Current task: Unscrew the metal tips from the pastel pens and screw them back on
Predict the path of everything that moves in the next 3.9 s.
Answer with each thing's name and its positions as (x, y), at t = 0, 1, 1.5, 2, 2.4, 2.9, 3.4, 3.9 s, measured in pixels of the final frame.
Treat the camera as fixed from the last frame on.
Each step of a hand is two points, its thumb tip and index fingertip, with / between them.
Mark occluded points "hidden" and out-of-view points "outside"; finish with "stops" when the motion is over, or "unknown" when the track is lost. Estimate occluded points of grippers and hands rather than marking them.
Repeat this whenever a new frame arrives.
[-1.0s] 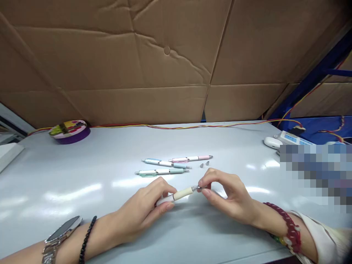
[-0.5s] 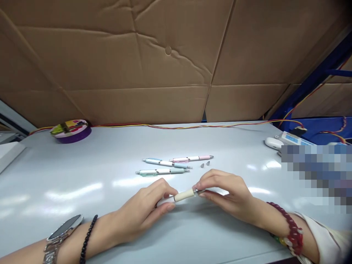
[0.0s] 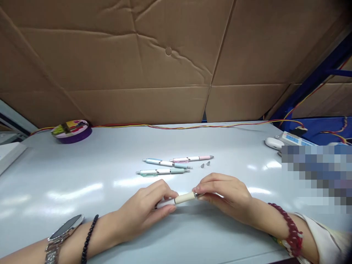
cream and white pen: (178, 199) (177, 194) (179, 197) (180, 201) (179, 199) (178, 204) (179, 203) (178, 210)
silver metal pen tip: (197, 194) (195, 188) (196, 193) (198, 193) (199, 192) (198, 196) (197, 196) (198, 203)
left hand: (170, 205)/(176, 202) (172, 199)/(175, 197) (173, 202)/(176, 201) (179, 204)/(173, 208) (181, 205)/(172, 205) (179, 206)/(174, 223) (178, 204)/(176, 221) (178, 204)/(177, 228)
right hand: (202, 195)/(196, 193) (199, 188)/(191, 188) (198, 193)/(199, 198) (194, 193)/(209, 208) (198, 196)/(196, 197) (195, 204)/(197, 200) (201, 196)/(194, 197) (198, 212)/(198, 207)

